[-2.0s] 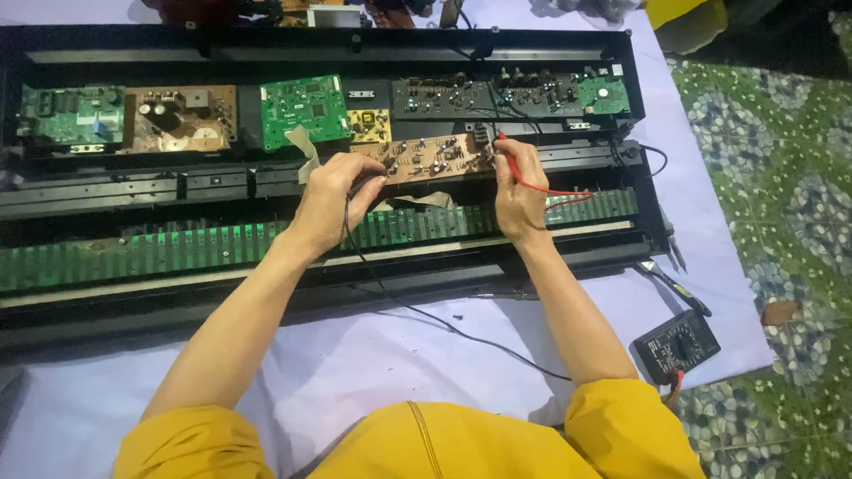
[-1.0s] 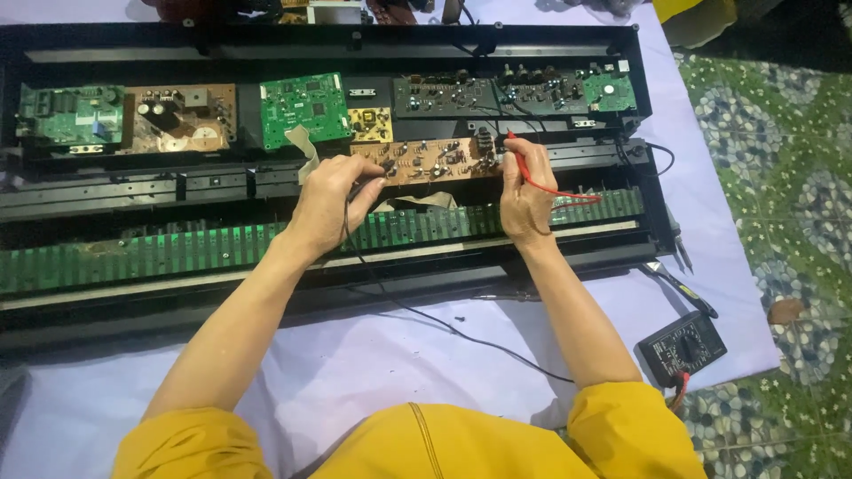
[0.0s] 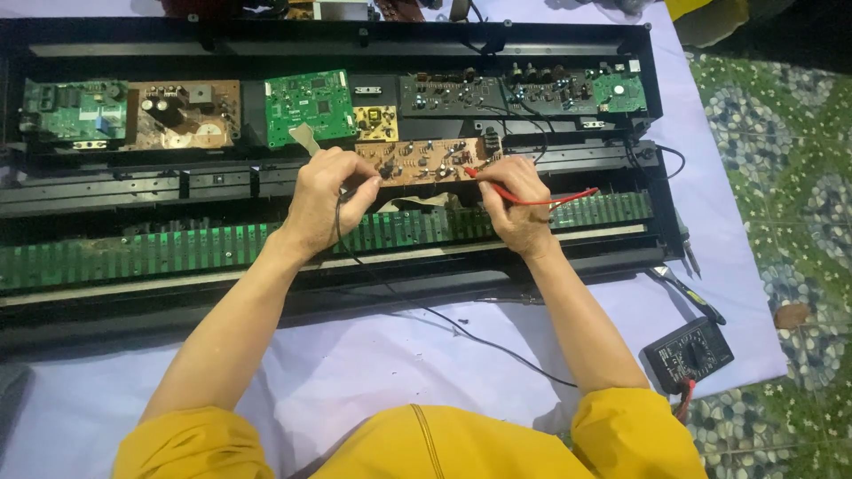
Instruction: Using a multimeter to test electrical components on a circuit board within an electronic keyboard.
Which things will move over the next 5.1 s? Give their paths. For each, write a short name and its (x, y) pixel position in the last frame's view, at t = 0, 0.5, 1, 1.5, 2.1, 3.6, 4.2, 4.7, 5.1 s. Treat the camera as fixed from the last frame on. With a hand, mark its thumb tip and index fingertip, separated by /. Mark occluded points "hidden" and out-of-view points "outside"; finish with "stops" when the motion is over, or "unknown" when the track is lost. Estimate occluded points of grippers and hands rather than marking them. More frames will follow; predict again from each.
red multimeter probe: (493, 186) (493, 186) (492, 186) (491, 187) (492, 187) (492, 188) (514, 182) stops
black multimeter probe: (347, 192) (351, 196) (371, 194) (375, 196) stops
left hand: (381, 181)/(376, 180) (387, 187)/(382, 188) (393, 196)/(388, 191) stops
right hand: (480, 179)/(474, 179) (477, 179)/(473, 179) (476, 180)/(472, 178) (476, 180)/(472, 178) (474, 180)/(473, 178) (475, 181)/(473, 179) (499, 171)/(496, 173) stops

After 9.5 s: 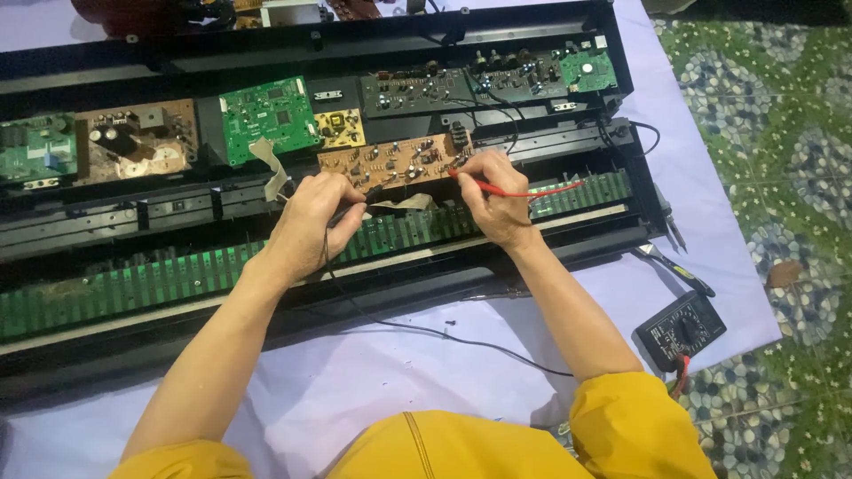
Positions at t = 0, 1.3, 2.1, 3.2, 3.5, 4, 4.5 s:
right hand: (459, 172)/(459, 174) (452, 177)/(450, 176) (445, 182)/(444, 180) stops

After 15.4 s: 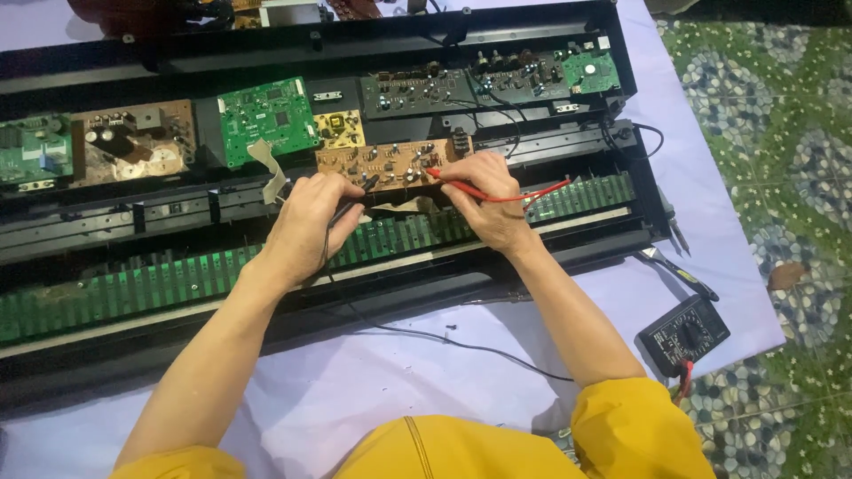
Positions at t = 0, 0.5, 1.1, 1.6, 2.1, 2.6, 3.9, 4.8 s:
right hand: (440, 183)/(437, 176) (441, 182)/(439, 175) (446, 178)/(446, 175) stops

